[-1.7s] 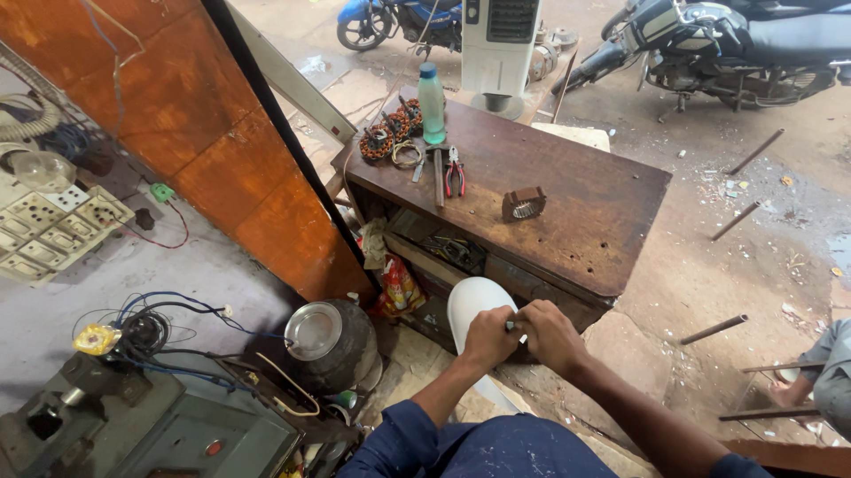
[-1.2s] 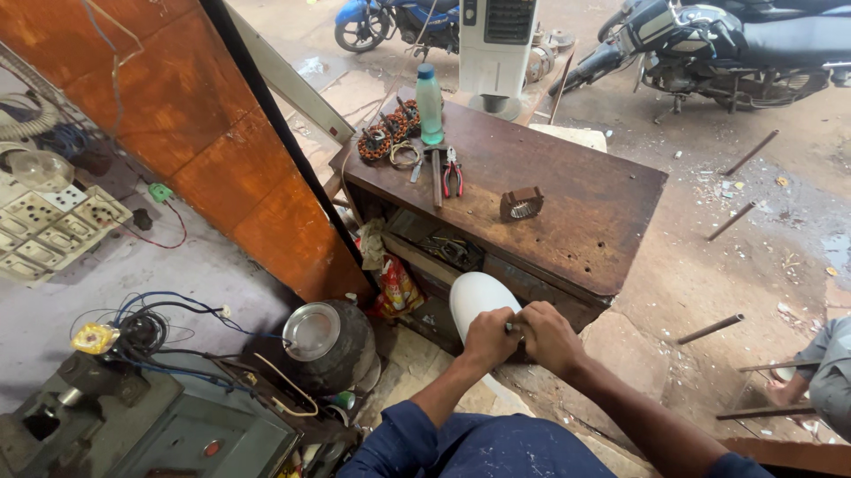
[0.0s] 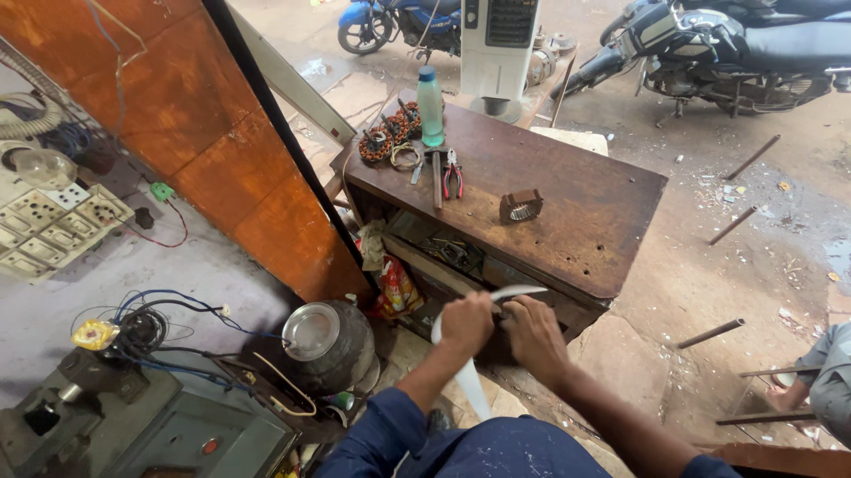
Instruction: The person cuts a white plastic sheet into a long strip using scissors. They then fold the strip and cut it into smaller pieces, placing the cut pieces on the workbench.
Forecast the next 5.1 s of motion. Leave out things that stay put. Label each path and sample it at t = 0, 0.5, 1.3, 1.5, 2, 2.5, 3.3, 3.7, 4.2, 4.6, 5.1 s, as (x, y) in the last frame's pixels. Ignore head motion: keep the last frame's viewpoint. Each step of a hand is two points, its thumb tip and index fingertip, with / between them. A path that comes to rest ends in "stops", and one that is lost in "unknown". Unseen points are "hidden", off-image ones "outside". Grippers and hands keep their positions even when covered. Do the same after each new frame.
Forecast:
white plastic sheet: (465, 365) (492, 323) (499, 320) (529, 339) (497, 356) (482, 326) (532, 347) (458, 276) (549, 347) (530, 378) (521, 355)
left hand: (484, 302)/(483, 305) (485, 296)/(487, 275) (461, 296)/(460, 295) (462, 297)/(464, 295) (461, 309)/(465, 303) (414, 273)/(416, 272) (456, 295)/(461, 288) (438, 303)/(445, 301) (470, 316)/(474, 304) (481, 304)/(477, 301) (407, 271)/(402, 267)
right hand: (506, 324)/(509, 305) (488, 306)/(482, 284) (473, 308)/(483, 290) (477, 303)/(480, 297) (480, 313)/(484, 309) (582, 335)/(585, 336) (533, 353)/(518, 311) (509, 323)/(506, 314) (486, 319)/(478, 306) (488, 307)/(482, 298) (516, 310)/(512, 304)

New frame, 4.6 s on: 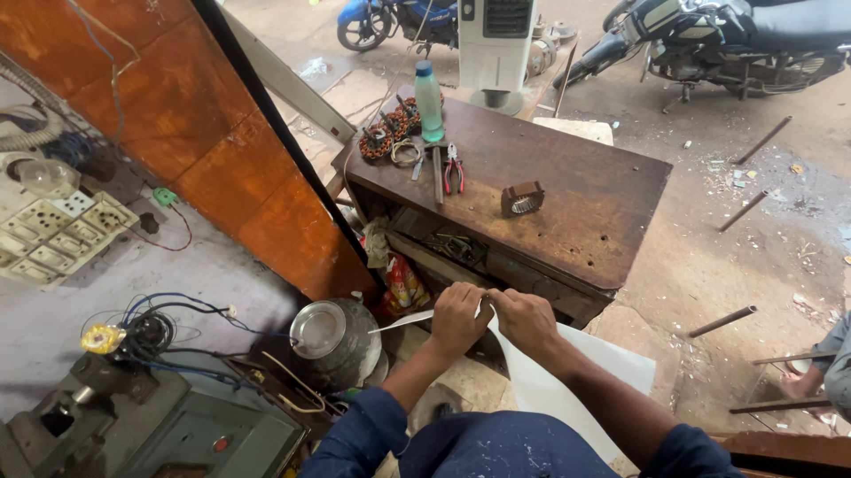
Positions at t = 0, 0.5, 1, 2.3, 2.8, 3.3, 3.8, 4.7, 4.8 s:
white plastic sheet: (539, 372) (529, 350) (542, 338) (493, 304) (489, 331) (515, 324) (512, 330) (526, 360) (528, 357)
left hand: (488, 299)/(483, 296) (413, 268)/(408, 264) (489, 318)/(480, 285) (461, 334)/(472, 316) (462, 347)/(472, 337) (476, 342)/(484, 329) (502, 320)/(504, 313) (457, 293)/(448, 290) (439, 291)/(433, 290)
right hand: (495, 302)/(488, 294) (523, 305)/(519, 298) (527, 305)/(514, 299) (608, 286)/(614, 285) (710, 294)/(713, 295) (525, 352)/(524, 330) (515, 321)/(510, 312) (523, 326)/(521, 321) (530, 328)/(528, 321)

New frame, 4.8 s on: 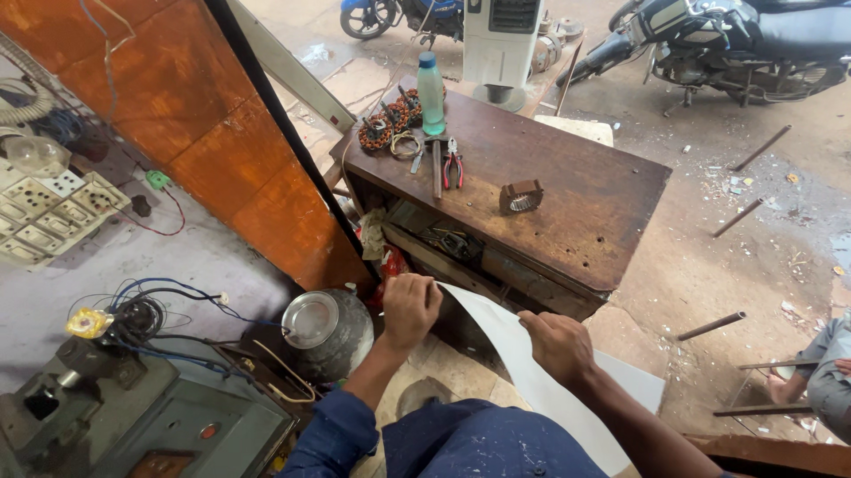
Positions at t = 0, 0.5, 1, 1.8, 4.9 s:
white plastic sheet: (521, 353) (550, 350) (540, 362) (501, 369) (502, 360)
left hand: (434, 285)/(428, 284) (368, 272)/(364, 276) (472, 333)/(469, 335) (456, 352)/(448, 352) (501, 390)/(508, 391)
right hand: (524, 325)/(521, 318) (564, 322)/(558, 318) (549, 342)/(539, 333) (605, 368)/(614, 356) unknown

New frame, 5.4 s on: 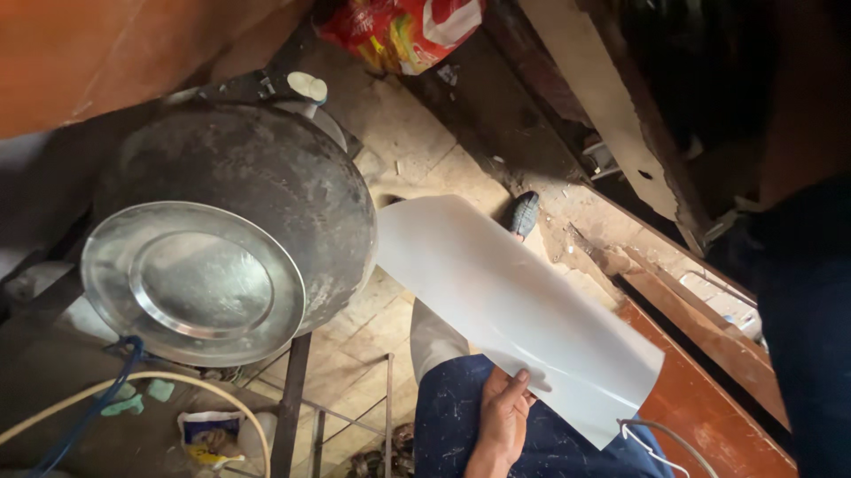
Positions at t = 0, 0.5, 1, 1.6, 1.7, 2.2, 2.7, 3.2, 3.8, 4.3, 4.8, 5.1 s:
white plastic sheet: (516, 305) (469, 302) (484, 336) (463, 232) (498, 215) hidden hidden outside outside outside outside outside
left hand: (526, 370)/(530, 354) (489, 372)/(492, 351) (437, 323)/(432, 304) (251, 393)/(277, 298) (235, 437)/(264, 319) unknown

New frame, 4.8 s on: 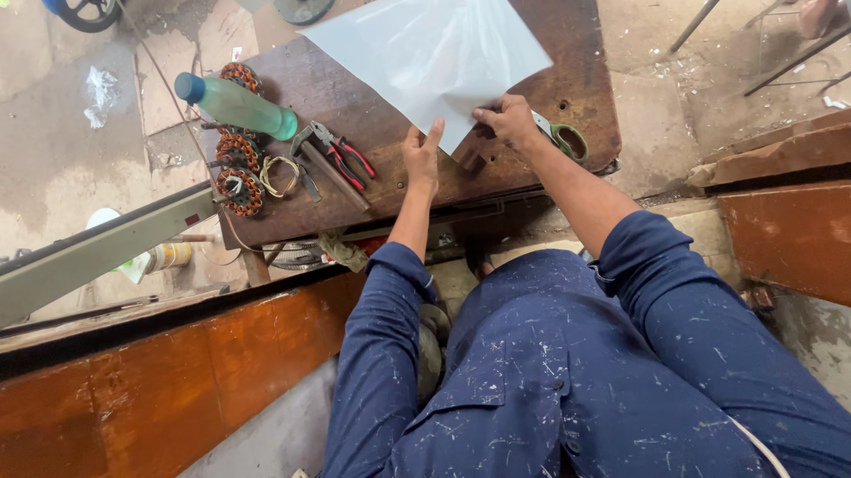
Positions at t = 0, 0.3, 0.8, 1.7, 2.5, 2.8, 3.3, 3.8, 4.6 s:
white plastic sheet: (436, 56) (461, 53) (497, 60) (486, 57) (497, 51) (496, 48) (496, 51) (471, 71) (471, 98)
green-handled scissors: (558, 135) (558, 135) (558, 135) (539, 157) (473, 186) (474, 183) (478, 185) (500, 220) (505, 230)
left hand: (441, 121)/(439, 113) (454, 113)/(456, 109) (466, 121)/(463, 111) (459, 116)/(459, 110) (466, 115)/(467, 109) (466, 115)/(466, 110) (467, 118)/(467, 113) (463, 145)/(463, 146) (467, 181)/(470, 182)
right hand: (475, 111)/(473, 110) (480, 117)/(476, 113) (489, 124)/(488, 118) (546, 181)/(551, 152) (481, 200)/(483, 159) (483, 200)/(484, 160) (485, 203)/(485, 162) (511, 247)/(506, 197) (519, 254)/(511, 211)

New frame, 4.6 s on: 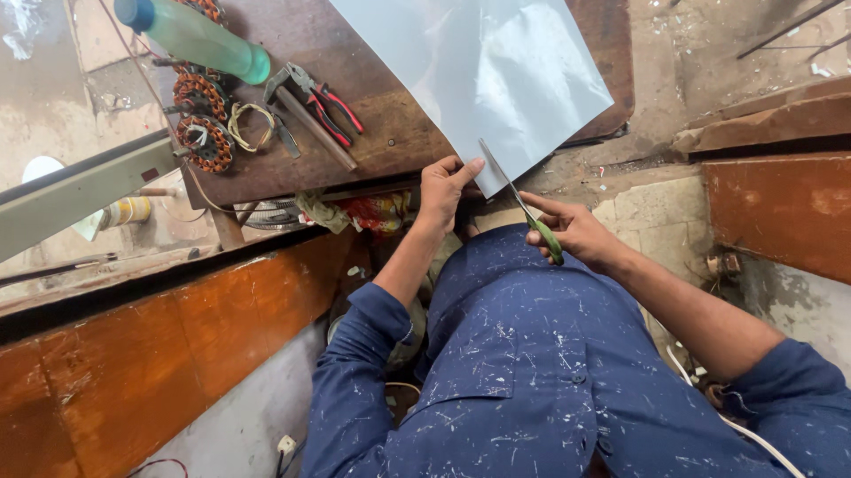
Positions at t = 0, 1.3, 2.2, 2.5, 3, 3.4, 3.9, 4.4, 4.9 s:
white plastic sheet: (489, 69) (502, 94) (484, 88) (483, 91) (477, 95) (476, 101) (465, 91) (484, 99) (483, 100)
green-handled scissors: (528, 215) (529, 204) (533, 208) (530, 206) (525, 200) stops
left hand: (480, 160)/(481, 161) (477, 165)/(476, 158) (477, 174)/(472, 173) (455, 149)/(449, 147) (460, 160)/(459, 157) (458, 160)/(458, 159) (458, 170)/(459, 168) (449, 161)/(450, 161) (450, 161)/(451, 162)
right hand: (530, 239)/(521, 193) (536, 230)/(528, 188) (535, 233)/(525, 185) (539, 237)/(529, 191) (533, 220)/(523, 185) (531, 227)/(522, 187) (525, 226)/(514, 182) stops

